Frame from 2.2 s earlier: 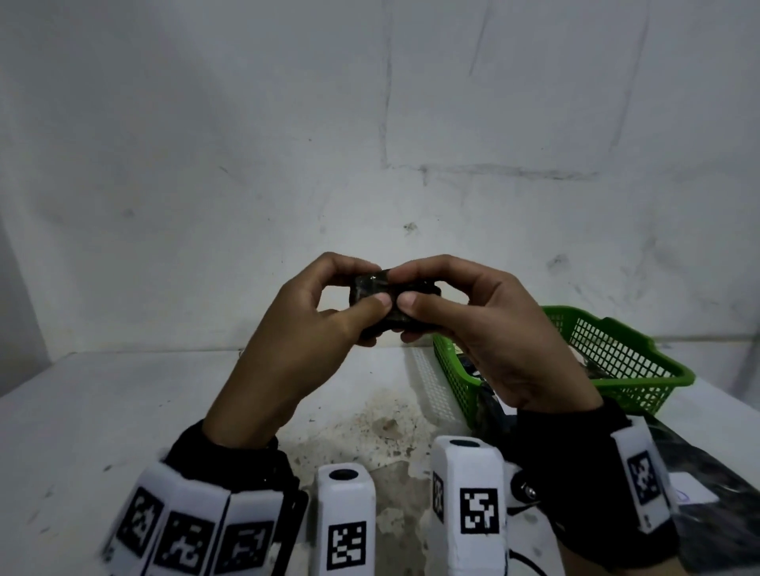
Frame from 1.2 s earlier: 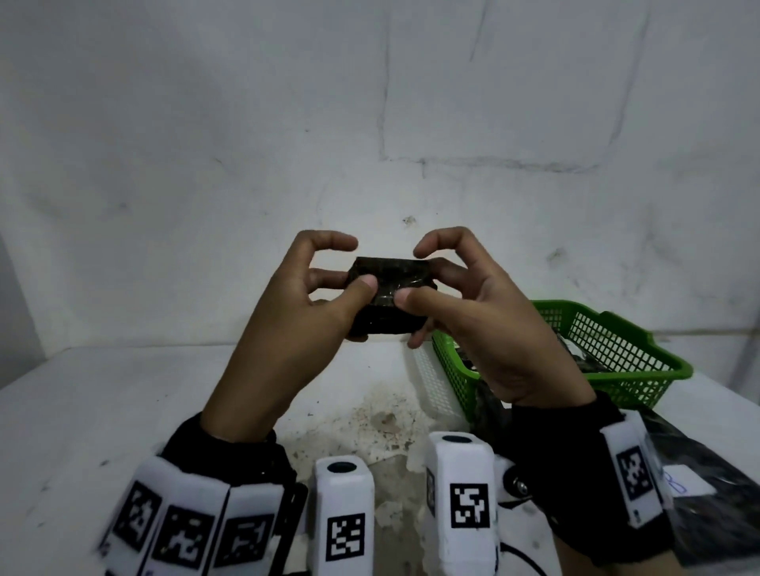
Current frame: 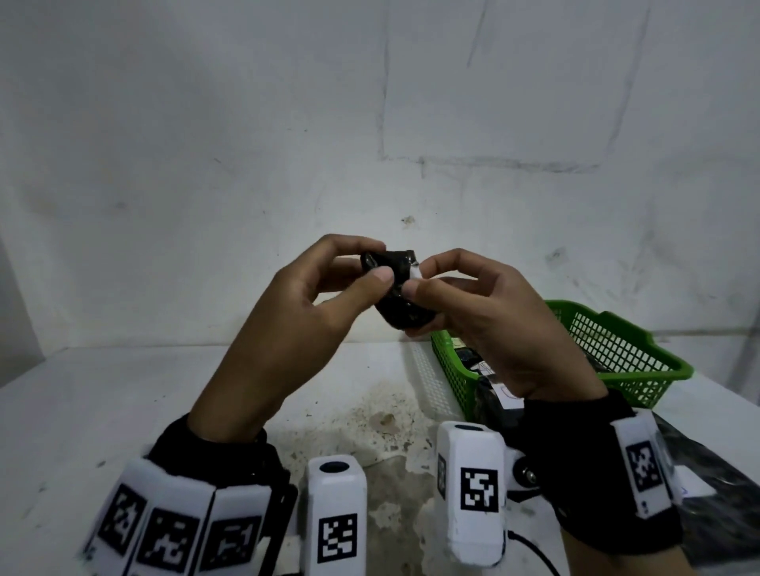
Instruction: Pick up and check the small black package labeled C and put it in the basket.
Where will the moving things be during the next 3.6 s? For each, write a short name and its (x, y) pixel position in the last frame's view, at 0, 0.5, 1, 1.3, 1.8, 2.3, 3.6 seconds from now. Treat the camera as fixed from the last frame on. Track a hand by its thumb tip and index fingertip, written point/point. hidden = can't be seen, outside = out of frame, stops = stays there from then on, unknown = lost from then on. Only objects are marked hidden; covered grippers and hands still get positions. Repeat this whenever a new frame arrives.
small black package with white label: (398, 289) (387, 296) (395, 284) (396, 291) (394, 301) (403, 308) (530, 366)
left hand: (399, 273)/(396, 248) (392, 274)/(398, 275) (397, 273)/(388, 246) (386, 278)/(388, 266) (393, 297)/(388, 268) (370, 279)/(388, 266) (464, 344)/(460, 327)
right hand: (402, 292)/(414, 284) (398, 302)/(394, 272) (402, 298)/(414, 277) (397, 300)/(409, 276) (404, 299)/(417, 292) (395, 323)/(401, 278) (542, 354)/(536, 354)

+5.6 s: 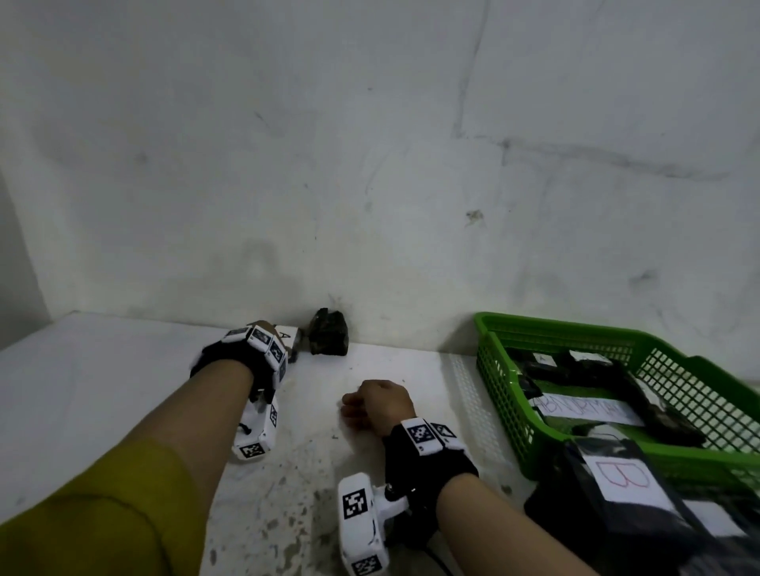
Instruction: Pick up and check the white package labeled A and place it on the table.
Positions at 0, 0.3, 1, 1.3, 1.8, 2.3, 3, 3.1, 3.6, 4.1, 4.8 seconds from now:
white package labeled A: hidden (294, 336) (585, 328) (614, 366) (636, 405) (619, 400) (616, 421) (618, 417) (624, 434) (606, 394) (634, 427)
right hand: (364, 393)/(349, 397) (356, 409)/(354, 399) (554, 341)/(549, 246) (563, 372)/(563, 269) (585, 391)/(550, 306) (580, 376)/(546, 311) (582, 335)/(562, 322) (592, 330)/(562, 325) (599, 370)/(540, 343) (579, 373)/(539, 310) (584, 380)/(552, 332)

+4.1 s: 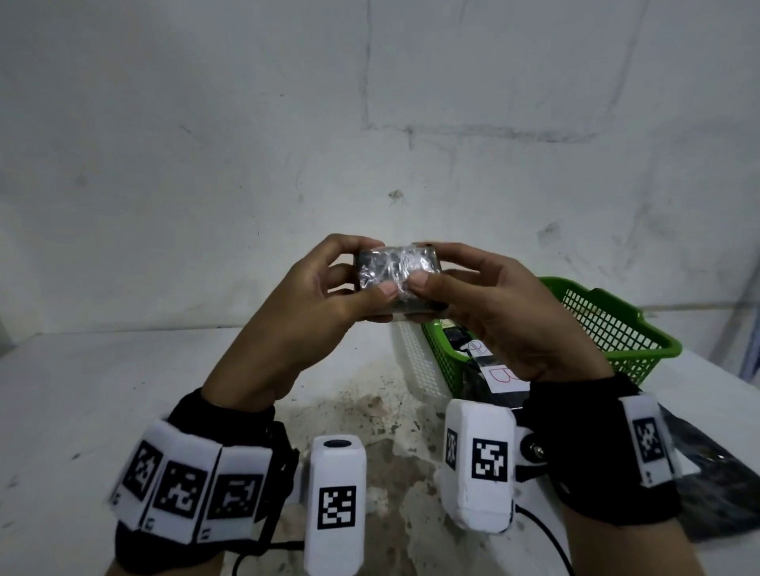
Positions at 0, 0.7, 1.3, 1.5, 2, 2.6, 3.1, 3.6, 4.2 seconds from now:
white package labeled A: (399, 279) (400, 289) (402, 291) (411, 287) (403, 287) (390, 295) (392, 286) (396, 291) (399, 296)
left hand: (394, 282)/(392, 249) (393, 256)/(402, 277) (395, 264)/(397, 279) (400, 267)/(399, 274) (390, 273)/(389, 260) (399, 295)/(405, 255) (388, 264)/(390, 281) (397, 289)/(381, 250) (392, 278)/(397, 260)
right hand: (416, 283)/(403, 250) (414, 285)/(405, 261) (426, 272)/(405, 271) (433, 266)/(406, 268) (421, 291)/(404, 257) (405, 266)/(394, 275) (405, 270)/(395, 271) (405, 278)/(398, 259) (417, 279)/(400, 255)

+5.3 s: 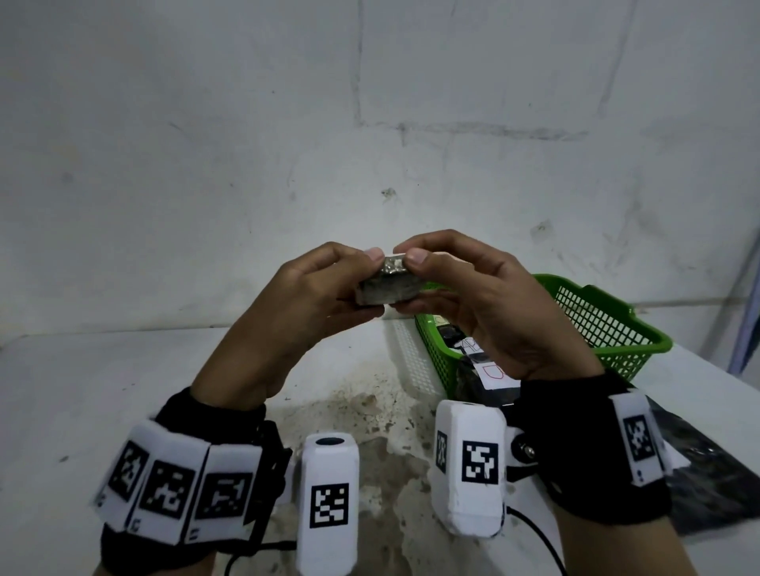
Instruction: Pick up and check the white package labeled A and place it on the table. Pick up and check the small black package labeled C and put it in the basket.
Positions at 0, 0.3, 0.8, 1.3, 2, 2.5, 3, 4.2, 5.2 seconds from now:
white package labeled A: (389, 281) (391, 290) (388, 288) (412, 320) (517, 461) (535, 494) (542, 502) stops
small black package with white label strip: hidden hidden hidden (296, 318) (296, 318) (296, 318) (296, 318) (307, 317) (354, 269)
left hand: (381, 258)/(384, 278) (384, 268)/(384, 265) (373, 273)/(372, 251) (411, 301)/(402, 283) (539, 500)/(508, 476) (544, 532)/(509, 494) (512, 504)/(484, 495) (314, 323)/(309, 323) (345, 265)/(348, 268)
right hand: (405, 260)/(400, 260) (404, 270)/(394, 269) (396, 281)/(397, 233) (424, 298)/(421, 292) (587, 437)/(582, 445) (600, 500)/(586, 471) (601, 434)/(593, 406) (345, 370)/(350, 371) (374, 274)/(360, 242)

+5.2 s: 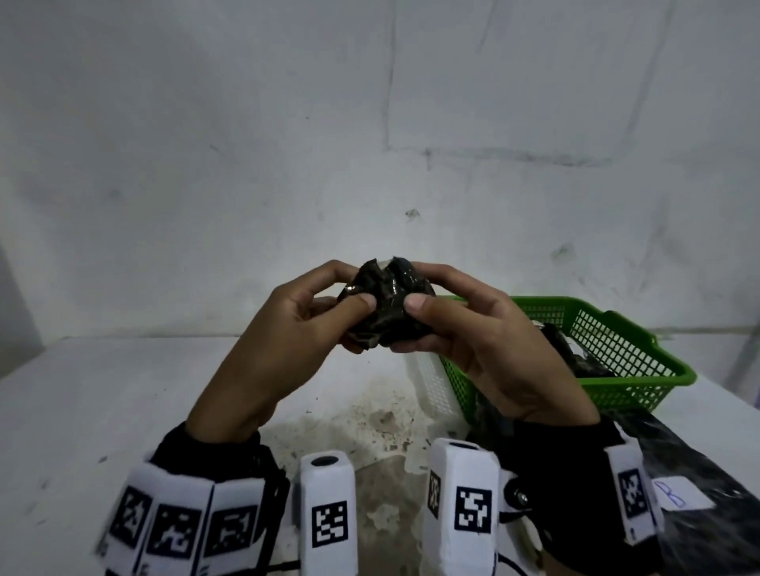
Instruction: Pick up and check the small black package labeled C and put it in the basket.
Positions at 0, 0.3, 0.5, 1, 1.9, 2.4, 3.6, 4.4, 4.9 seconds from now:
small black package with white label strip: (387, 303) (386, 304) (391, 303) (388, 311) (397, 317) (397, 315) (400, 318) (415, 328) (411, 280)
left hand: (378, 298)/(381, 300) (381, 307)/(380, 302) (394, 304)/(390, 298) (385, 294)/(384, 313) (398, 316)/(398, 272) (385, 299)/(400, 281) (400, 277)/(392, 285) (407, 292)/(406, 300) (399, 248)/(403, 259)
right hand: (406, 308)/(393, 278) (396, 311)/(394, 279) (399, 318)/(399, 283) (396, 305)/(396, 293) (404, 328)/(419, 291) (404, 304)/(409, 284) (403, 292)/(399, 282) (421, 279)/(413, 288) (418, 264)/(409, 252)

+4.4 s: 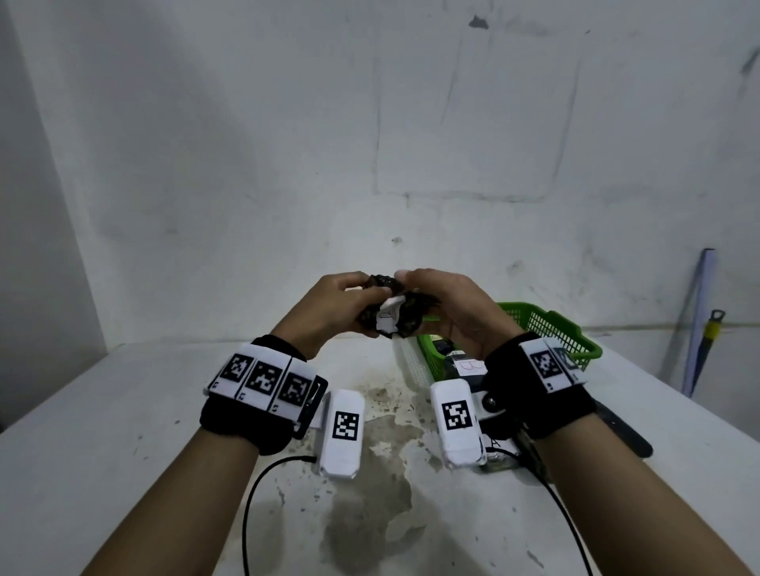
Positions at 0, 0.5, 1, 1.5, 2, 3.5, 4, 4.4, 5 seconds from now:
small black package with white label strip: (393, 306) (391, 282) (383, 291) (390, 284) (394, 284) (392, 288) (396, 282) (397, 280) (396, 292)
left hand: (388, 287)/(389, 293) (383, 264)/(386, 271) (376, 266)/(381, 272) (380, 275)/(379, 272) (383, 267)/(383, 265) (383, 274)/(391, 267) (384, 274)/(381, 261) (390, 285)/(388, 265) (380, 267)/(383, 279)
right hand: (395, 279)/(392, 286) (394, 273)/(390, 267) (392, 279)/(382, 274) (397, 280)/(393, 264) (397, 273)/(394, 267) (403, 275)/(401, 278) (398, 282)/(400, 266) (397, 286)/(398, 268) (400, 269)/(393, 270)

